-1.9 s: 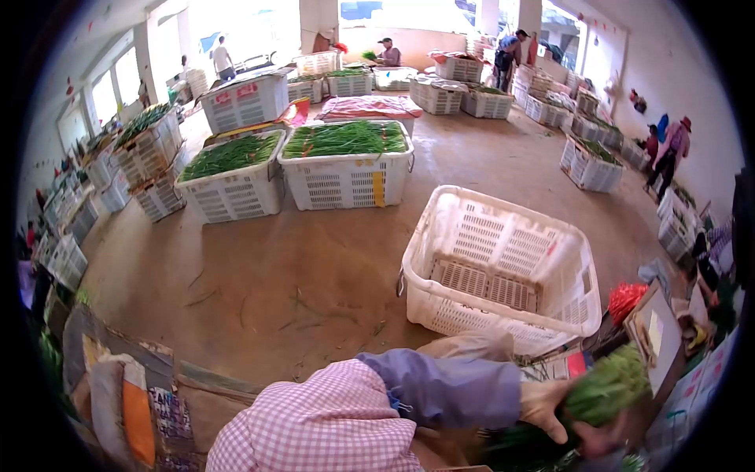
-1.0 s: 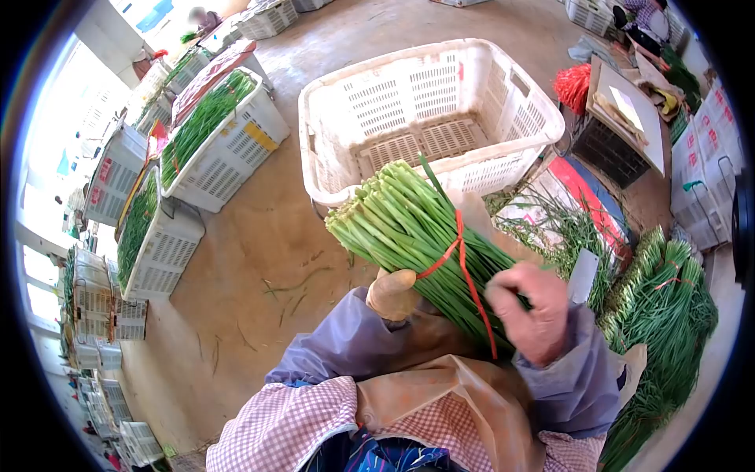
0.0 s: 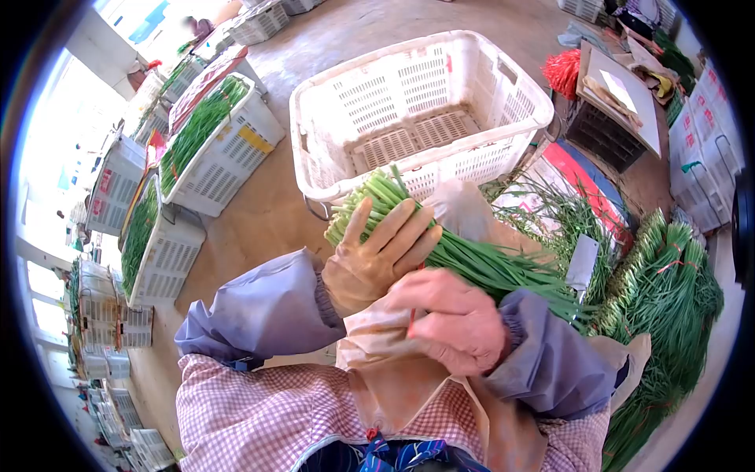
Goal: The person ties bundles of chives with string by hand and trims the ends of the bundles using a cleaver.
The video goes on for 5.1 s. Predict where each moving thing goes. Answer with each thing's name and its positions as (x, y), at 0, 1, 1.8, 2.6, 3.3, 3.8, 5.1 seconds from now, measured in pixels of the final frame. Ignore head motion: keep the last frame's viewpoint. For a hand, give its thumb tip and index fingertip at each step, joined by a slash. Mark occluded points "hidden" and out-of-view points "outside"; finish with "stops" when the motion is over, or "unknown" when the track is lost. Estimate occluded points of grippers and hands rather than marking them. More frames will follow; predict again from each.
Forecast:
chive bundle tied with red string: (446, 250) (433, 251) (447, 259) (455, 264) (502, 252) (503, 238) (504, 223)
left hand: (409, 264)/(431, 228) (432, 266)/(457, 250) (444, 280)/(474, 257) (387, 294)/(393, 239) (503, 240)/(499, 178) (493, 224)/(494, 194) (484, 250)/(482, 169)
right hand: (409, 344)/(408, 332) (432, 184)/(436, 191) (450, 181)/(428, 161) (492, 326)/(505, 285) (547, 288)/(546, 256) (560, 298)/(568, 273) (473, 278)/(483, 250)

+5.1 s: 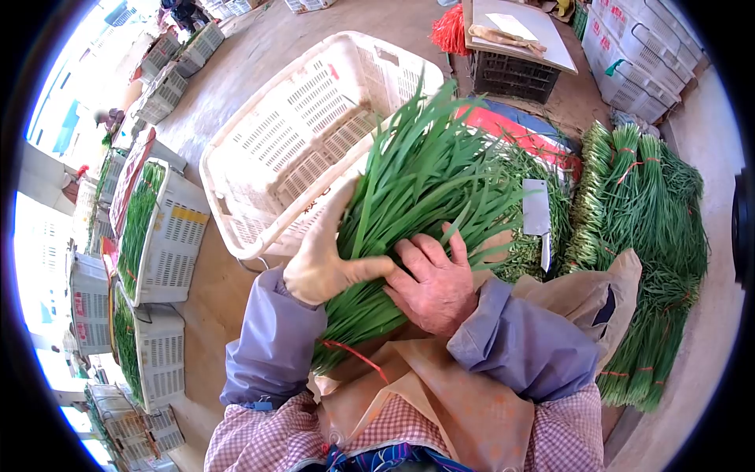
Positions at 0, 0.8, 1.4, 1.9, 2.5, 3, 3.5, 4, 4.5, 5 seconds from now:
chive bundle tied with red string: (399, 224) (392, 228) (406, 230) (403, 228) (404, 223) (401, 240) (401, 229) (402, 237) (406, 238) (429, 226)
left hand: (387, 260)/(355, 181) (371, 245)/(347, 189) (377, 250)/(356, 194) (381, 251)/(360, 195) (378, 241)/(363, 198) (372, 238)/(360, 200) (382, 246)/(368, 205) (380, 254)/(358, 199) (381, 254)/(356, 194) (384, 261)/(345, 191)
right hand: (392, 288)/(388, 259) (457, 238)/(451, 226) (487, 178)/(486, 204) (443, 230)/(447, 217) (412, 278)/(402, 259) (434, 275)/(432, 256) (455, 211)/(457, 209) (452, 168)/(453, 178) (450, 165)/(451, 180) (540, 150)/(534, 143)

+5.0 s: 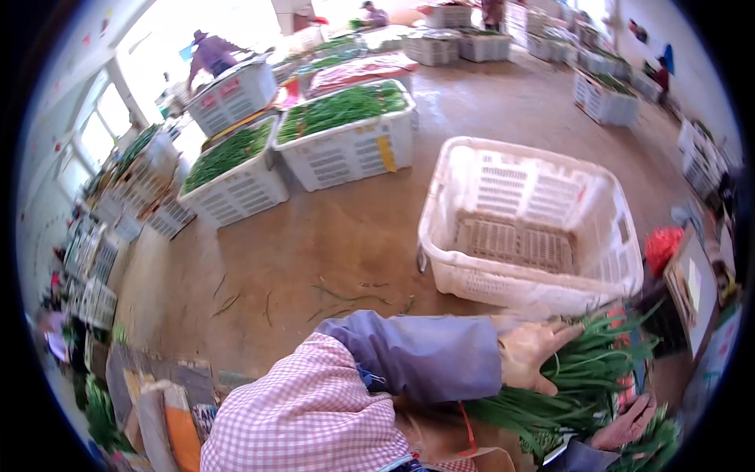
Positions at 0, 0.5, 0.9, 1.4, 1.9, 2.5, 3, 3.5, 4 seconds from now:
chive bundle tied with red string: (569, 380) (551, 361) (559, 366) (564, 367) stops
left hand: (546, 380)/(574, 319) (545, 341)/(555, 296) (550, 352)/(561, 309) (547, 357)/(558, 310) (546, 358)/(560, 316) (543, 358)/(558, 313) (548, 365)/(568, 318) stops
right hand: (644, 396)/(644, 389) (484, 420)/(528, 394) (573, 420)/(583, 411) (587, 382)/(596, 372) (564, 382)/(576, 370) (554, 404)/(566, 387) (630, 409)/(646, 397) (573, 394)/(582, 388) (591, 371)/(595, 365)

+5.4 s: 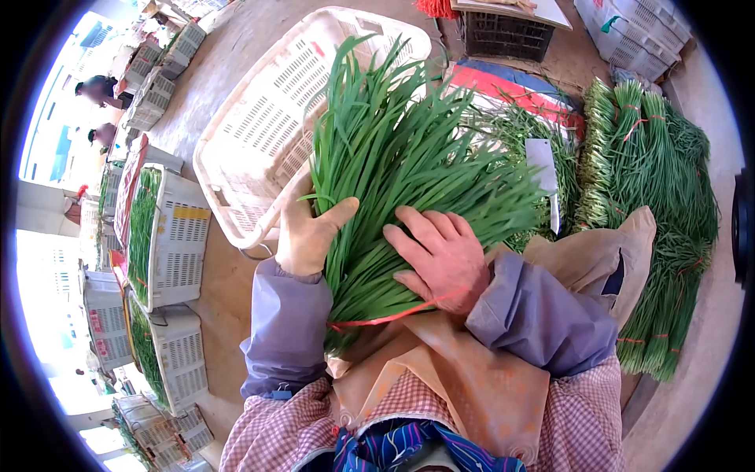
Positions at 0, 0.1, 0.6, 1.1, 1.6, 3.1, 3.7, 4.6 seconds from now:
left hand: (354, 201)/(338, 164) (348, 201)/(323, 159) (355, 239)/(377, 228) (363, 240)/(360, 220) (346, 227)/(355, 183) (372, 249)/(359, 221) (376, 257)/(364, 219) (355, 244)/(353, 193)
right hand: (400, 276)/(391, 229) (395, 274)/(394, 231) (404, 273)/(399, 236) (404, 272)/(403, 238) (405, 251)/(402, 231) (399, 224)/(396, 204) (393, 245)/(386, 237) (409, 211)/(412, 205)

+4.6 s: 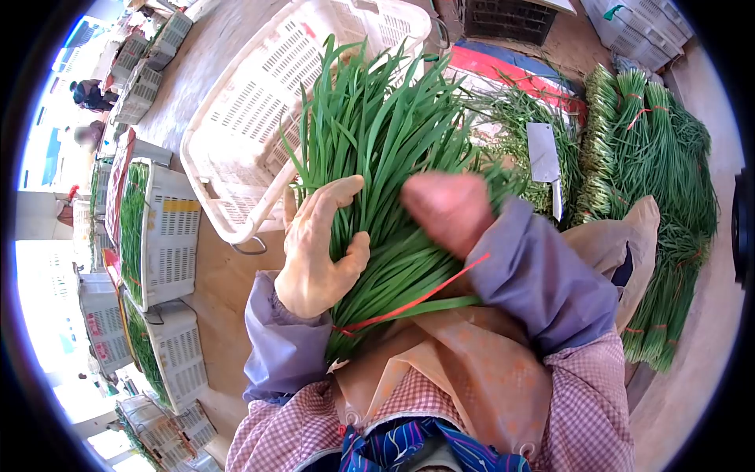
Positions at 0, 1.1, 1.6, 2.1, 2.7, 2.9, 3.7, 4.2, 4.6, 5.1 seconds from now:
chive bundle tied with red string: (383, 201) (379, 202) (368, 203) (366, 205) (374, 196) (371, 201) (351, 196) (372, 206) (388, 217) (377, 221)
left hand: (356, 242)/(353, 185) (354, 207)/(315, 155) (337, 207)/(329, 180) (348, 213)/(318, 158) (350, 221)/(288, 161) (336, 213)/(306, 169) (327, 215)/(326, 185) (333, 217)/(326, 181) (370, 233)/(319, 169) (339, 225)/(325, 186)
right hand: (413, 202)/(417, 196) (385, 291)/(370, 259) (397, 280)/(386, 245) (399, 262)/(381, 240) (410, 255)/(404, 228) (416, 265)/(412, 243) (379, 239)/(370, 217) (510, 177)/(511, 152) (413, 299)/(419, 262) (429, 293)/(412, 227)

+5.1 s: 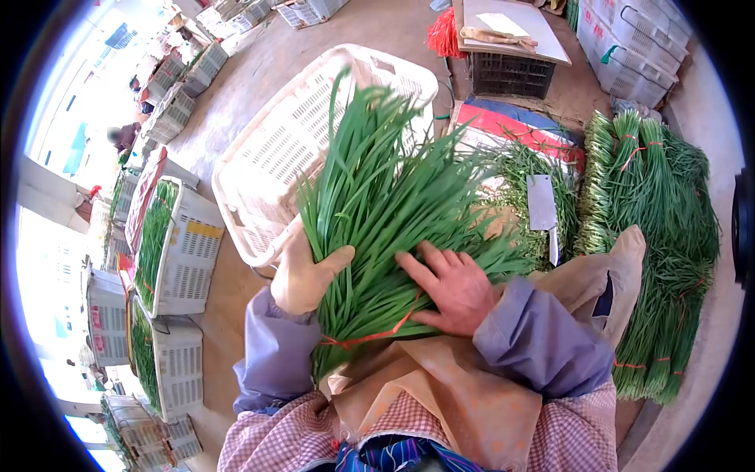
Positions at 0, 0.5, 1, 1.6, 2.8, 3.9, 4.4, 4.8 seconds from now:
chive bundle tied with red string: (377, 248) (427, 243) (430, 246) (384, 275) (459, 183) (464, 217) stops
steel cleaver: (541, 204) (541, 204) (541, 204) (541, 204) (541, 204) (544, 180) (508, 216) (525, 206)
left hand: (348, 248)/(339, 218) (354, 337)/(334, 236) (371, 300)/(372, 231) (358, 343)/(356, 319) (491, 176)/(490, 137) (471, 230)/(475, 197) (471, 229)/(474, 198) (473, 234)/(473, 196)
right hand: (418, 312)/(405, 254) (473, 250)/(472, 212) (554, 170)/(545, 174) (424, 292)/(410, 235) (433, 221)/(425, 208) (538, 217)/(546, 212) (508, 246)/(509, 239) (519, 244)/(520, 247)

